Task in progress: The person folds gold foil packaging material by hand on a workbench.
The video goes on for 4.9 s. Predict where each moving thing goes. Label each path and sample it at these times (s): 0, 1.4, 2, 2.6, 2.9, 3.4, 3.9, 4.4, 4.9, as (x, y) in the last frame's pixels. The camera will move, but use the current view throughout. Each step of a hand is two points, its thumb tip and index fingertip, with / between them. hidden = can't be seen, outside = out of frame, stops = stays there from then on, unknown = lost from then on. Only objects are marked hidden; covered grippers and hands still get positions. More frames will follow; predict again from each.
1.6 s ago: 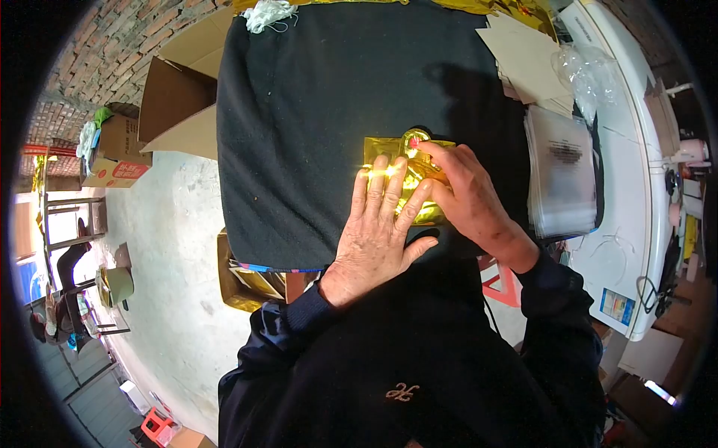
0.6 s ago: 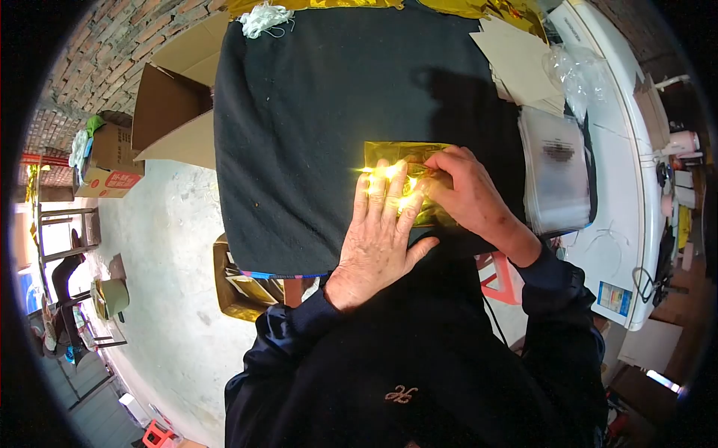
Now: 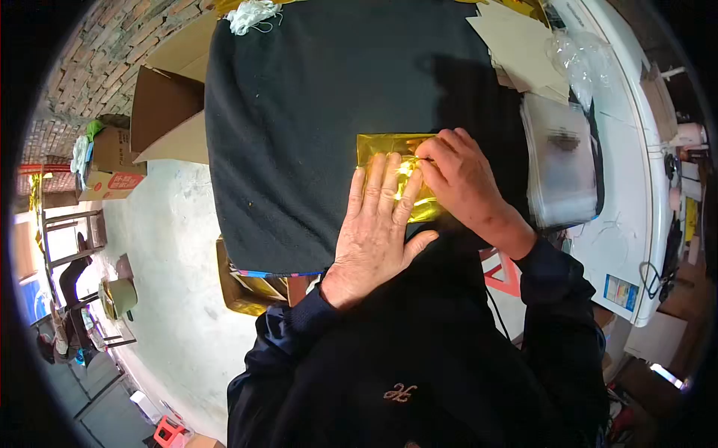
left hand: (433, 235)/(417, 169) (422, 229)/(415, 169) (422, 230)/(413, 173) (424, 227)/(413, 172) (425, 226)/(414, 171) (409, 220)/(410, 165) (400, 197)/(403, 155) (404, 182)/(410, 126) (400, 175)/(379, 163)
right hand: (425, 162)/(428, 156) (421, 169)/(423, 159) (418, 170)/(423, 164) (414, 166)/(418, 156) (430, 179)/(427, 161) (419, 228)/(422, 192) (415, 231)/(417, 189) (416, 229)/(420, 188) (419, 226)/(414, 198)

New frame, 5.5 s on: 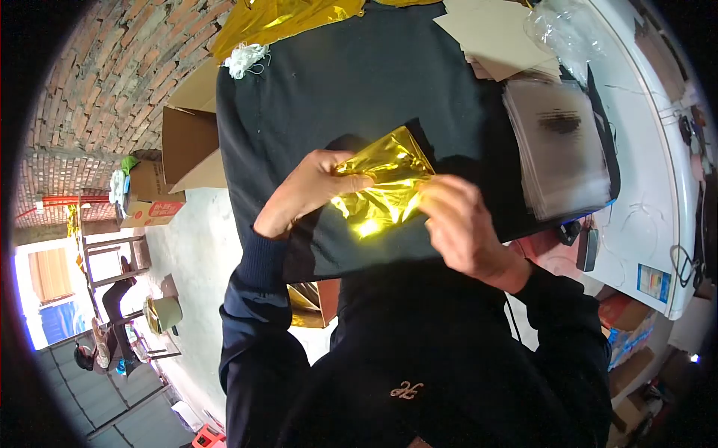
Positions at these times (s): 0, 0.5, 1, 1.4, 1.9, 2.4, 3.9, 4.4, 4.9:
folded gold foil balloon: (384, 183) (378, 182) (387, 188) (385, 188) (384, 186) (381, 190) (388, 201) (387, 193) (319, 192)
left hand: (372, 181)/(375, 172) (359, 194)/(355, 186) (360, 202)/(354, 187) (357, 199)/(352, 186) (359, 195)/(353, 183) (359, 198)/(361, 191) (376, 218)/(370, 206) (366, 193)/(371, 187) (300, 195)/(307, 183)
right hand: (432, 221)/(420, 198) (444, 188)/(442, 177) (438, 189)/(438, 173) (436, 189)/(442, 187) (438, 188)/(443, 191) (428, 199)/(436, 167) (428, 188)/(434, 186) (455, 105)/(467, 67) (485, 73)/(489, 73)

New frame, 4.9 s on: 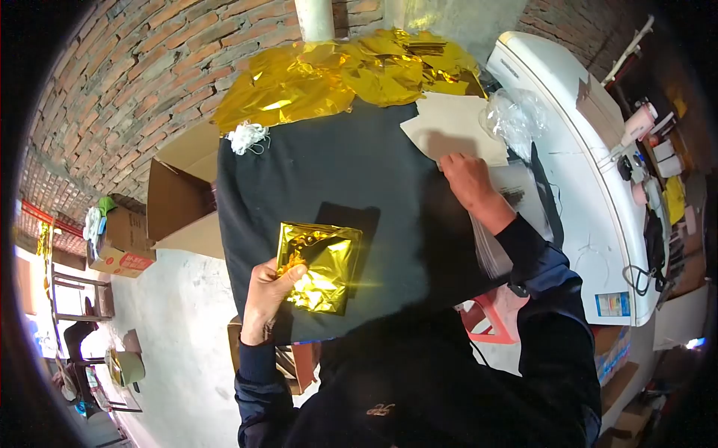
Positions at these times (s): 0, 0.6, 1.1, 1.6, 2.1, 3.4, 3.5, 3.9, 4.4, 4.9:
folded gold foil balloon: (319, 267) (296, 258) (249, 258) (253, 264) (253, 264) (313, 193) (317, 199) (340, 227) (346, 229) (346, 229)
beige backing card with hang slot: (451, 127) (446, 122) (356, 223) (352, 239) stops
small coil of white string: hidden hidden hidden hidden (229, 130) (342, 209) (343, 218) hidden hidden hidden
left hand: (304, 269)/(307, 259) (281, 262)/(285, 251) (237, 265)/(238, 253) (241, 272)/(245, 264) (240, 271)/(243, 262) (298, 216)/(296, 208) (303, 225)/(303, 215) (347, 248)/(339, 244) (357, 254)/(351, 248) (352, 251)/(347, 247)
right hand: (447, 166)/(449, 165) (440, 146)/(445, 146) (345, 300)/(350, 270) (251, 127)/(254, 124) (226, 123)/(228, 122) (358, 214)/(348, 208) (358, 220)/(345, 216) (400, 224)/(385, 223) (390, 219)/(382, 206) (383, 194)/(377, 187)

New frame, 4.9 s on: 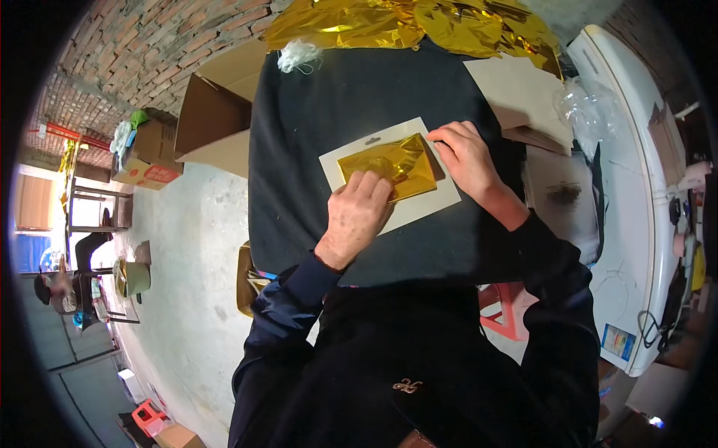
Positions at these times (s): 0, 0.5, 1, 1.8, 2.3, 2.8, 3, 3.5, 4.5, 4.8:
folded gold foil balloon: (388, 170) (355, 133) (350, 155) (356, 160) (383, 164) (385, 172) (386, 173) (378, 174) (383, 182) (382, 182)
left hand: (389, 196)/(385, 190) (335, 155)/(327, 151) (327, 158)/(337, 149) (340, 161)/(339, 157) (373, 182)/(387, 157) (394, 201)/(400, 176) (394, 202)/(400, 178) (396, 205)/(398, 180) (339, 183)/(335, 172) (343, 183)/(337, 161)
right hand: (437, 143)/(432, 134) (420, 118)/(415, 112) (421, 132)/(414, 126) (413, 142)/(406, 133) (409, 135)/(410, 130) (417, 137)/(413, 136) (423, 140)/(414, 136) (399, 179)/(385, 142) (390, 201)/(378, 153) (392, 202)/(378, 154)

